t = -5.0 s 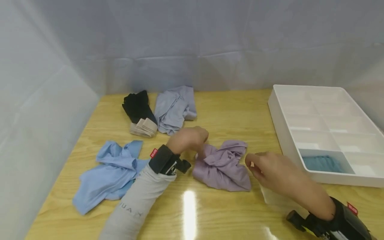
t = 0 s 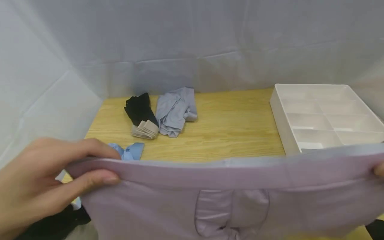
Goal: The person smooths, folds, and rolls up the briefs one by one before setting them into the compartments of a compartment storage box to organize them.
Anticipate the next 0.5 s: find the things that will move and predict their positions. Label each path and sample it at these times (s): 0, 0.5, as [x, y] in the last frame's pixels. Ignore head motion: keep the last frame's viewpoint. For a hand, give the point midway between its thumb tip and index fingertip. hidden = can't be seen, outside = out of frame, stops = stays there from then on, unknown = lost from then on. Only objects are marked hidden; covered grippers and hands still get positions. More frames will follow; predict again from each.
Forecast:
mauve purple boxer briefs: [229, 203] [220, 192]
left hand: [120, 166] [160, 128]

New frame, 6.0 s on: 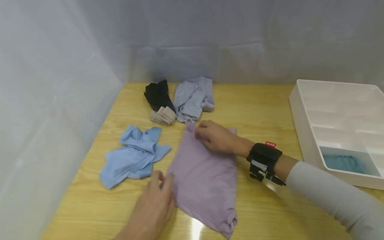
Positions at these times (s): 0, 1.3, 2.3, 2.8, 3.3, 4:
mauve purple boxer briefs: hidden [231, 183] [230, 168] [228, 165] stops

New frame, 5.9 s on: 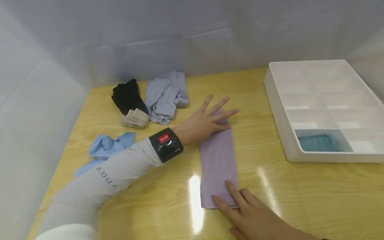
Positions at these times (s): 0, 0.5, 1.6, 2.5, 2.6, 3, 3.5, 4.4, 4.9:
mauve purple boxer briefs: hidden [213, 151] [206, 152] [205, 151] [206, 153] [206, 155] [204, 158] [206, 157] [209, 157]

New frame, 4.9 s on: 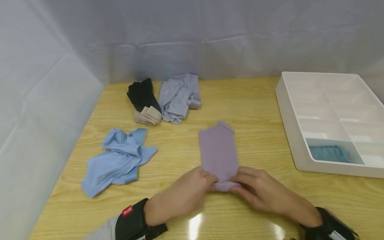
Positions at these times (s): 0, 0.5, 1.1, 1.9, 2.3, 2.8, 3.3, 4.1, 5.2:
mauve purple boxer briefs: [219, 158] [218, 164] [220, 163] [223, 168] [224, 168] [222, 166] [222, 169] [228, 176] [230, 188]
left hand: [207, 186] [206, 180] [213, 187] [206, 186] [210, 175] [209, 180] [208, 178] [214, 178] [211, 188]
right hand: [223, 185] [225, 181] [225, 183] [226, 183] [227, 180] [224, 179] [226, 175] [226, 173] [226, 188]

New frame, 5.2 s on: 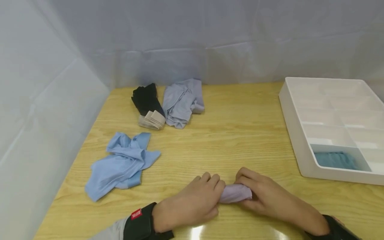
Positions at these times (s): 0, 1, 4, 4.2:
mauve purple boxer briefs: [233, 193] [230, 191] [378, 165] [378, 165]
left hand: [214, 193] [210, 198] [190, 140] unknown
right hand: [229, 193] [226, 183] [369, 153] unknown

